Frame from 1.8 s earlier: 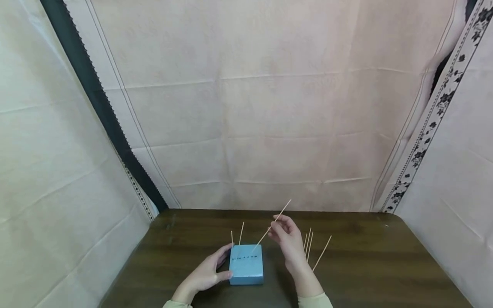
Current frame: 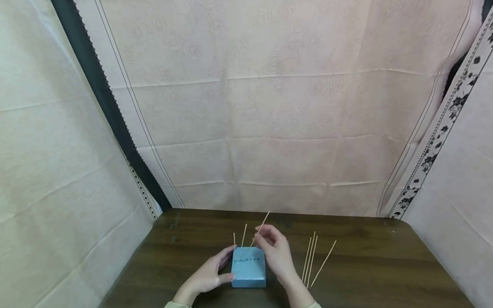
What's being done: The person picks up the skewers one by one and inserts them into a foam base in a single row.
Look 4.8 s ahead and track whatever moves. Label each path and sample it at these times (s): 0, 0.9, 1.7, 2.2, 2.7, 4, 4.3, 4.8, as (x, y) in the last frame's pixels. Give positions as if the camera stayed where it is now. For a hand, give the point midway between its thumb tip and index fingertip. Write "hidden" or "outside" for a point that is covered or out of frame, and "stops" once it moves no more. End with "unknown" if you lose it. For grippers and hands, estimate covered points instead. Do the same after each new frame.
right hand: (254, 232) (253, 232) (248, 237) (247, 237) (245, 244) (248, 245) (257, 244) (272, 245)

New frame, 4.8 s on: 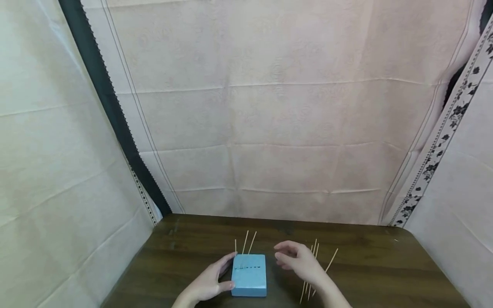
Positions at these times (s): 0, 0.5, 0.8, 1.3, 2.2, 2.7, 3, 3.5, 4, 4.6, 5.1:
thin wooden skewer: (328, 266) (328, 266) (328, 266) (328, 266) (328, 266) (328, 266) (323, 268) (325, 271) (333, 276) (337, 277) (338, 278)
right hand: (273, 252) (294, 256) (306, 259) (317, 264) (330, 268) (329, 265) (326, 264) (325, 266) (329, 268) (334, 271) (336, 271)

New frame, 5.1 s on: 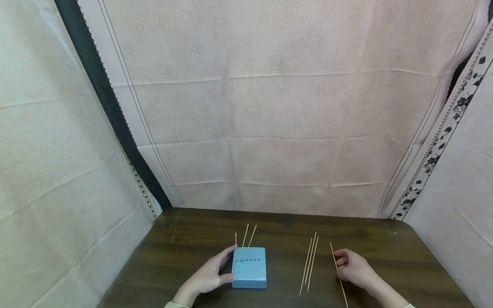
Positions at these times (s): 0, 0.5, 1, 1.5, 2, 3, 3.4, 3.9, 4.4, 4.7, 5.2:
thin wooden skewer: (339, 275) (339, 276) (340, 275) (345, 271) (339, 253) (343, 248) (340, 247) (325, 237) (299, 235) (287, 232) (270, 232)
right hand: (335, 264) (333, 265) (336, 265) (339, 259) (332, 243) (341, 238) (342, 237) (327, 230) (300, 231) (288, 227) (270, 228)

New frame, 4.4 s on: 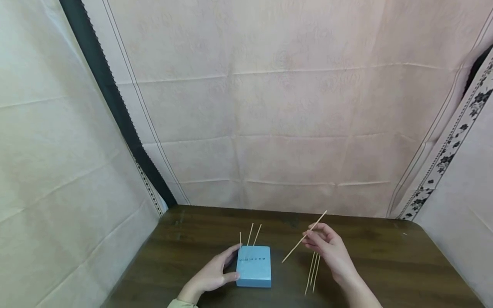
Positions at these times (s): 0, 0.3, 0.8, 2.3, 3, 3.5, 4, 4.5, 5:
thin wooden skewer: (304, 236) (292, 233) (274, 232) (266, 237) (265, 237) (264, 237) stops
right hand: (305, 231) (293, 227) (274, 228) (265, 234) (263, 235) (261, 237) (259, 237) (260, 236) (255, 238)

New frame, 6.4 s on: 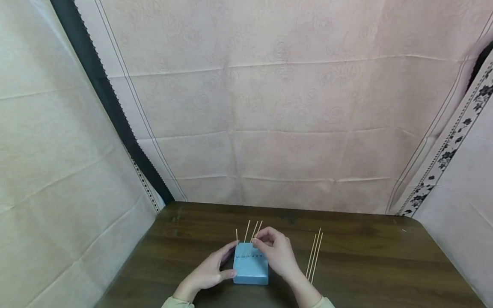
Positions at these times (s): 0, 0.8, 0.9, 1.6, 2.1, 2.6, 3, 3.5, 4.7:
right hand: (252, 239) (253, 239) (253, 239) (252, 243) (253, 243) (254, 242) (258, 241) (279, 243) (316, 255)

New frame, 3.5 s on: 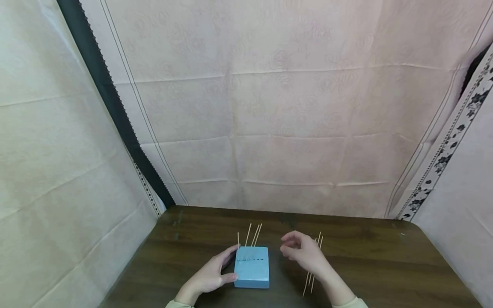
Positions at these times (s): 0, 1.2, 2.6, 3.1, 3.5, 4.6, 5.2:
thin wooden skewer: (313, 278) (315, 263) (339, 275) (343, 276) (343, 277) (347, 275) (346, 272)
right hand: (279, 246) (316, 258) (335, 267) (340, 269) (340, 269) (344, 265) (341, 261)

